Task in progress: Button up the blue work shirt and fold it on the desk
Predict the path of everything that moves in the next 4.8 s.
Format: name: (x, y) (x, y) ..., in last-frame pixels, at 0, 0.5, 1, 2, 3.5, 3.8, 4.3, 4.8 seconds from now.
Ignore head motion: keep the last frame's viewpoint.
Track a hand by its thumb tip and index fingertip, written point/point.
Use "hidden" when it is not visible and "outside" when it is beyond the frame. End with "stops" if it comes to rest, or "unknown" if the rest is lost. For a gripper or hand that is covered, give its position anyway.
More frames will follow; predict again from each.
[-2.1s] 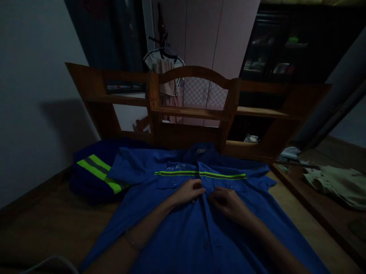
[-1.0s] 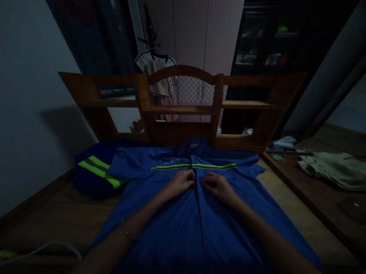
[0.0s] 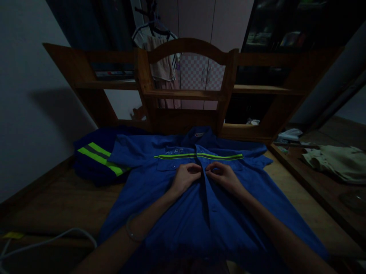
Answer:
left hand: (203, 173)/(203, 170) (205, 168)/(202, 169) (205, 172)/(201, 172) (204, 175)/(202, 173) (207, 175)/(207, 176) (207, 178)/(206, 176) (207, 175)/(203, 176) (209, 178)/(206, 174)
right hand: (208, 172)/(207, 171) (207, 177)/(207, 174) (208, 172)/(206, 174) (210, 177)/(210, 182) (209, 173)/(209, 176) (209, 177)/(209, 176) (210, 171)/(210, 176) (210, 173)/(211, 178)

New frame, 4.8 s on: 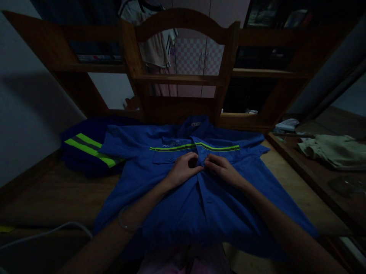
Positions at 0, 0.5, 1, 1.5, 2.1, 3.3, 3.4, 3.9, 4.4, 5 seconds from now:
blue work shirt with a thin neon chest stripe: (201, 183) (201, 183) (200, 182) (201, 184) (199, 184) (199, 172) (199, 171) (201, 171) (202, 170) (200, 173)
left hand: (205, 168)/(202, 163) (202, 164)/(202, 162) (201, 163)/(201, 165) (200, 159)/(198, 165) (152, 169)/(146, 157) (200, 152)/(197, 154) (198, 153)/(195, 157) (204, 165)/(201, 163) (204, 160)/(201, 158) (198, 176)/(198, 170)
right hand: (207, 162)/(208, 168) (207, 161)/(206, 166) (207, 159)/(207, 164) (209, 158)/(211, 162) (243, 165)/(242, 158) (213, 156)/(211, 162) (211, 162)/(207, 169) (213, 168)/(205, 172) (209, 165)/(202, 164) (206, 170)/(202, 169)

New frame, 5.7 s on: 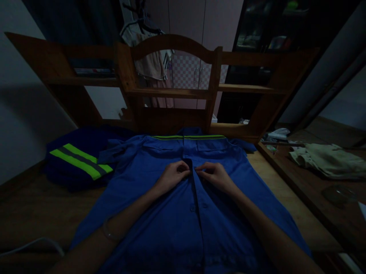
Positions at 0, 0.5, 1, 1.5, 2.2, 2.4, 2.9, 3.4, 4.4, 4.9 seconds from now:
left hand: (191, 173)/(190, 172) (189, 177)/(191, 174) (188, 179)/(190, 175) (189, 178)/(190, 176) (190, 176)/(186, 176) (190, 177)/(186, 176) (192, 182)/(189, 173) (191, 179)/(192, 174) (190, 178)/(190, 175) (189, 176)/(189, 175)
right hand: (199, 172)/(196, 171) (196, 175)/(192, 174) (195, 176)/(192, 176) (194, 177)/(193, 174) (192, 179)/(193, 175) (192, 176)/(193, 176) (193, 175)/(195, 178) (194, 173)/(195, 178) (194, 179)/(195, 179) (194, 175)/(195, 178)

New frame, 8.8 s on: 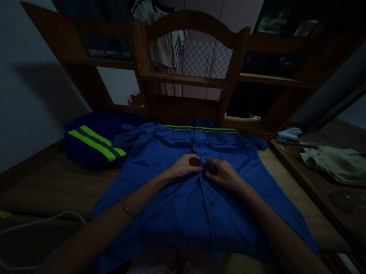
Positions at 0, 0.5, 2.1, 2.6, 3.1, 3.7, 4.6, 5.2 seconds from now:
blue work shirt with a thin neon chest stripe: (202, 173) (202, 173) (200, 172) (197, 171) (197, 167) (199, 156) (202, 159) (203, 160)
left hand: (203, 171)/(201, 165) (203, 170)/(202, 165) (158, 170)/(159, 162) (157, 159)/(159, 156) (162, 153)/(165, 150) (165, 144)/(167, 140) (211, 167)/(209, 164) (211, 167)/(206, 160)
right hand: (208, 172)/(206, 169) (209, 170)/(205, 168) (257, 174)/(260, 170) (253, 172)/(256, 170) (250, 168)/(254, 160) (250, 149)/(251, 144) (216, 167)/(215, 175) (215, 166)/(217, 177)

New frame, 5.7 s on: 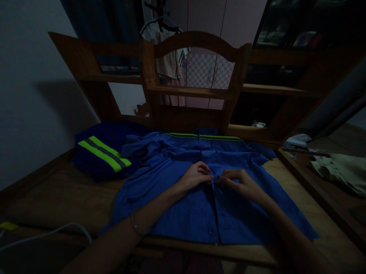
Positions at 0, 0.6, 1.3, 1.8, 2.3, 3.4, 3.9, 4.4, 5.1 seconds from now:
left hand: (216, 178)/(209, 171) (216, 176)/(205, 173) (211, 181)/(212, 180) (205, 187)/(207, 183) (207, 185)/(207, 185) (212, 170)/(212, 175) (212, 177)/(209, 174) (212, 173)/(208, 175) (211, 175)/(206, 175)
right hand: (222, 178)/(222, 188) (220, 183)/(215, 186) (220, 196)/(217, 192) (219, 188)/(216, 186) (215, 184)/(211, 184) (214, 179)/(215, 176) (214, 182)/(214, 175) (215, 181)/(214, 176) (215, 176)/(214, 174)

